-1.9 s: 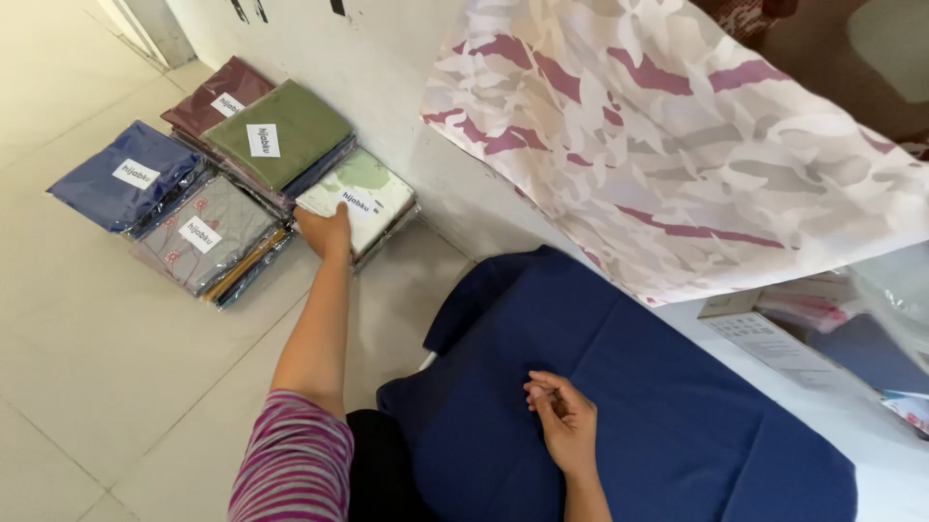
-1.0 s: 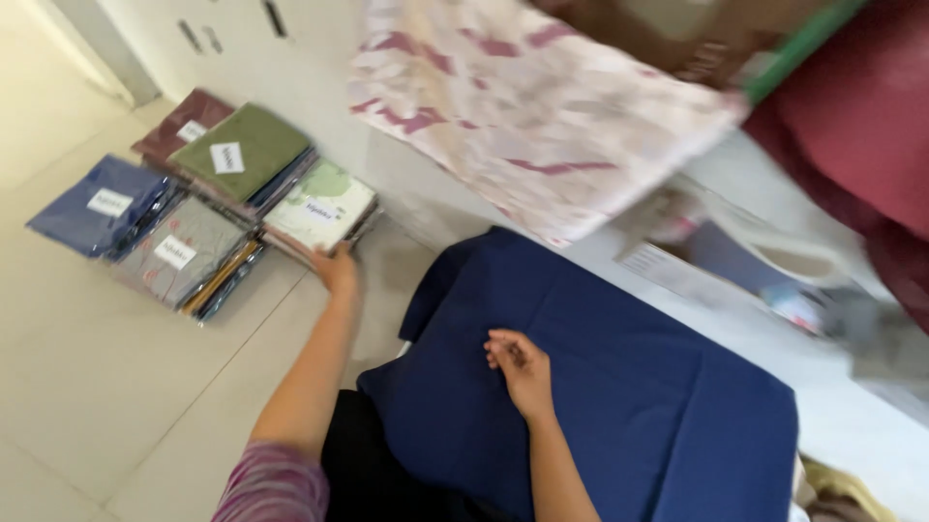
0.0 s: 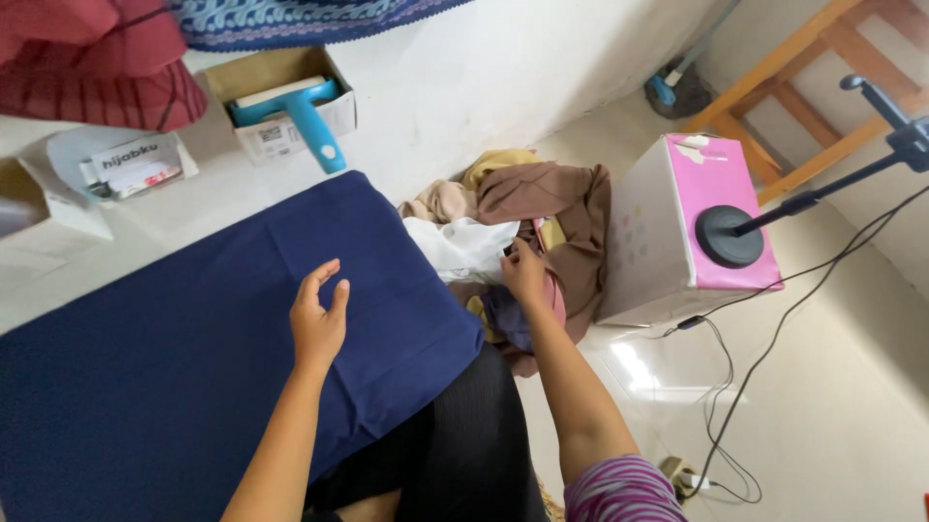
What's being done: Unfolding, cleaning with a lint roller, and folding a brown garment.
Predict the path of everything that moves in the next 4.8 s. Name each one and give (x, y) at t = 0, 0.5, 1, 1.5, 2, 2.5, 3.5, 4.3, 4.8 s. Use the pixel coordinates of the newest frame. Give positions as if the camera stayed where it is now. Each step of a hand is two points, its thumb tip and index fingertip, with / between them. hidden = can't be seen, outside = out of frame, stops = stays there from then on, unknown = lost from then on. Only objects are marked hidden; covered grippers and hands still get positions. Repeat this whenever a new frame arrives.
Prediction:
brown garment: (559, 215) (568, 202) (470, 277) (202, 351) (106, 411) (225, 421) (208, 467) (177, 477) (233, 424)
left hand: (342, 282)/(337, 264) (307, 300)/(302, 286) (358, 338)/(332, 289) outside outside outside (144, 472)/(135, 455) (70, 474)/(78, 461) outside
right hand: (502, 256)/(513, 238) (575, 236)/(570, 237) (339, 370)/(325, 361) (424, 333)/(419, 319) (490, 211)/(491, 212) (396, 268)/(401, 249) (344, 311)/(338, 285) (277, 410)/(278, 384) (417, 203)/(415, 204)

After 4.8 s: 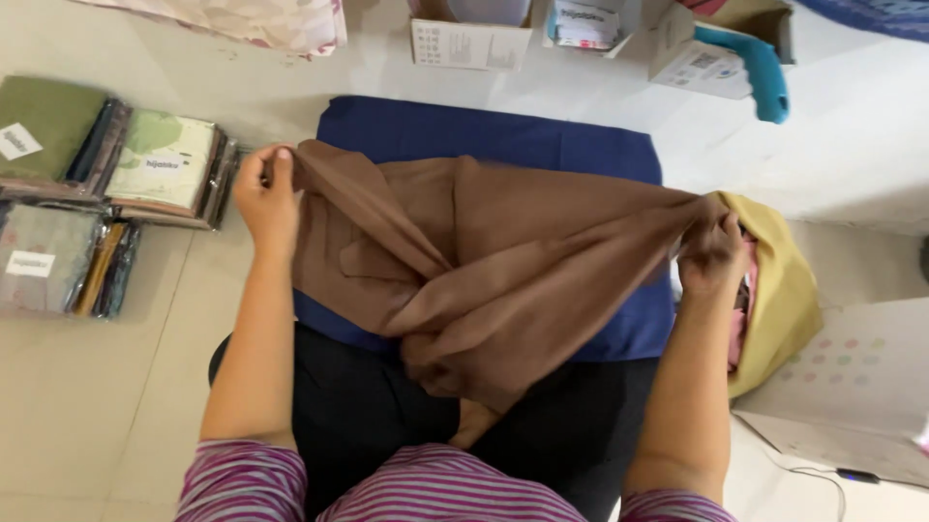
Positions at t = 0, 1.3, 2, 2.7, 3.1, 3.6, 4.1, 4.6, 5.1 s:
brown garment: (479, 264) (493, 272) (501, 257) (490, 269) (492, 271) (490, 270) (503, 256) (536, 261) (534, 272)
left hand: (285, 155)/(287, 155) (490, 184)/(489, 183) (468, 154)/(466, 156) (532, 221)/(535, 209) (539, 227)/(539, 209) (549, 243)/(533, 210) (529, 264)/(543, 229) (556, 334)/(564, 291) (548, 382)/(543, 377)
right hand: (724, 198)/(710, 198) (582, 255)/(596, 231) (609, 347)/(599, 348) (542, 219)/(545, 210) (537, 232)/(538, 200) (572, 195)/(572, 185) (811, 92)/(813, 89) outside outside

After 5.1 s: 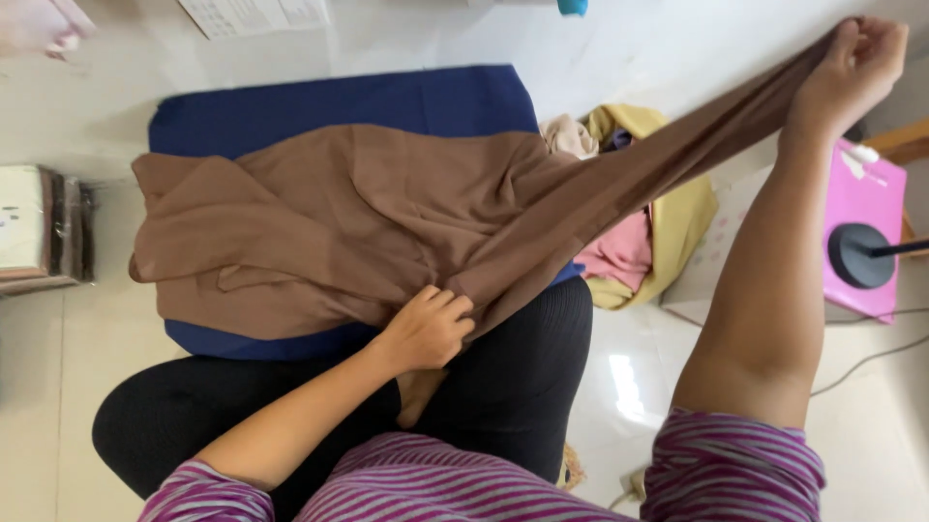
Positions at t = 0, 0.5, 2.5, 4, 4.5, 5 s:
brown garment: (414, 229) (409, 235) (411, 224) (344, 215) (331, 215) (366, 197)
left hand: (463, 332)/(458, 329) (375, 333)/(377, 314) (216, 205)/(218, 202) (274, 148)/(270, 134) (300, 216)/(292, 213) (235, 181)/(232, 168)
right hand: (859, 25)/(855, 33) (844, 60)/(839, 69) (829, 111)/(825, 126) (506, 126)/(489, 109) (356, 188)/(354, 188) (508, 128)/(508, 124)

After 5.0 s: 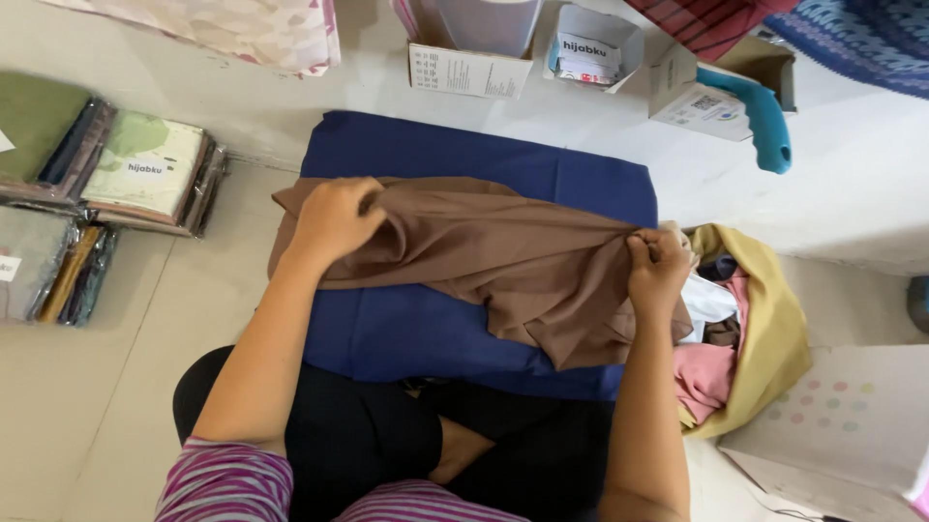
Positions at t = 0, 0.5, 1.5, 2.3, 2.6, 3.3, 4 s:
left hand: (382, 210)/(382, 197) (387, 180)/(375, 187) (385, 180)/(370, 190) (373, 184)/(364, 190) (373, 186)/(364, 190) (378, 187)/(362, 194) (377, 195)/(358, 194)
right hand: (637, 235)/(640, 232) (605, 248)/(610, 250) (599, 247)/(604, 248) (591, 249)/(598, 248) (590, 243)/(598, 242) (597, 253)/(604, 252) (589, 247)/(592, 249)

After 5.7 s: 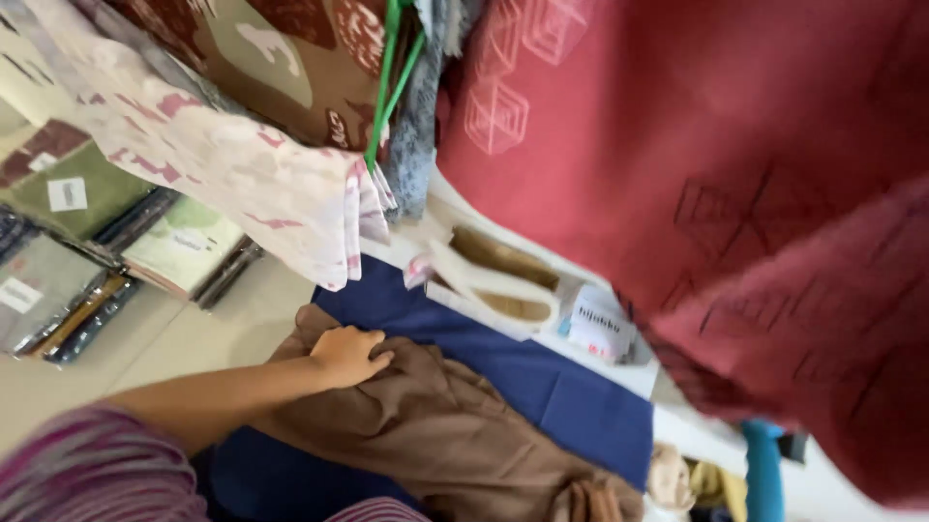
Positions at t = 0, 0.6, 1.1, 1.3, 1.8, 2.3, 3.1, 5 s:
brown garment: (428, 428) (449, 465) (452, 470) (448, 474) (450, 473) (453, 471) (454, 472) outside
left hand: (392, 356)/(374, 352) (379, 365)/(367, 362) (347, 413)/(341, 402) (394, 394)/(390, 390) (380, 426)/(380, 425) (393, 420)/(394, 410) (390, 414)/(389, 400) (539, 490)/(528, 460)
right hand: (578, 486)/(575, 485) (574, 496)/(577, 498) (578, 512)/(581, 511) (577, 513)/(582, 512) (578, 510)/(582, 511) (579, 511)/(581, 512) (580, 510)/(584, 511) outside

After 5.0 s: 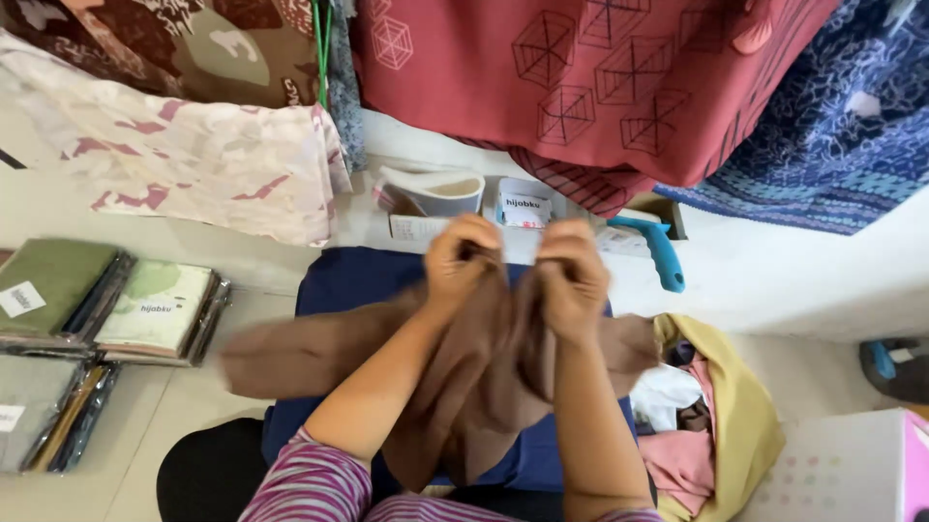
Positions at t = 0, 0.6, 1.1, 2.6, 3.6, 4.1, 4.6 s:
brown garment: (464, 362) (458, 367) (469, 364) (529, 484) (454, 389) (457, 384) (462, 373)
left hand: (494, 249)/(484, 244) (483, 273)/(474, 258) (504, 289)/(495, 262) (466, 478)/(469, 471) (345, 258)/(337, 262) (348, 265)/(334, 265) (345, 238)/(335, 240)
right hand: (547, 251)/(546, 255) (536, 259)/(531, 247) (502, 257)/(497, 252) (589, 356)/(584, 340) (589, 299)/(607, 288) (593, 291)/(615, 283) (605, 283)/(612, 275)

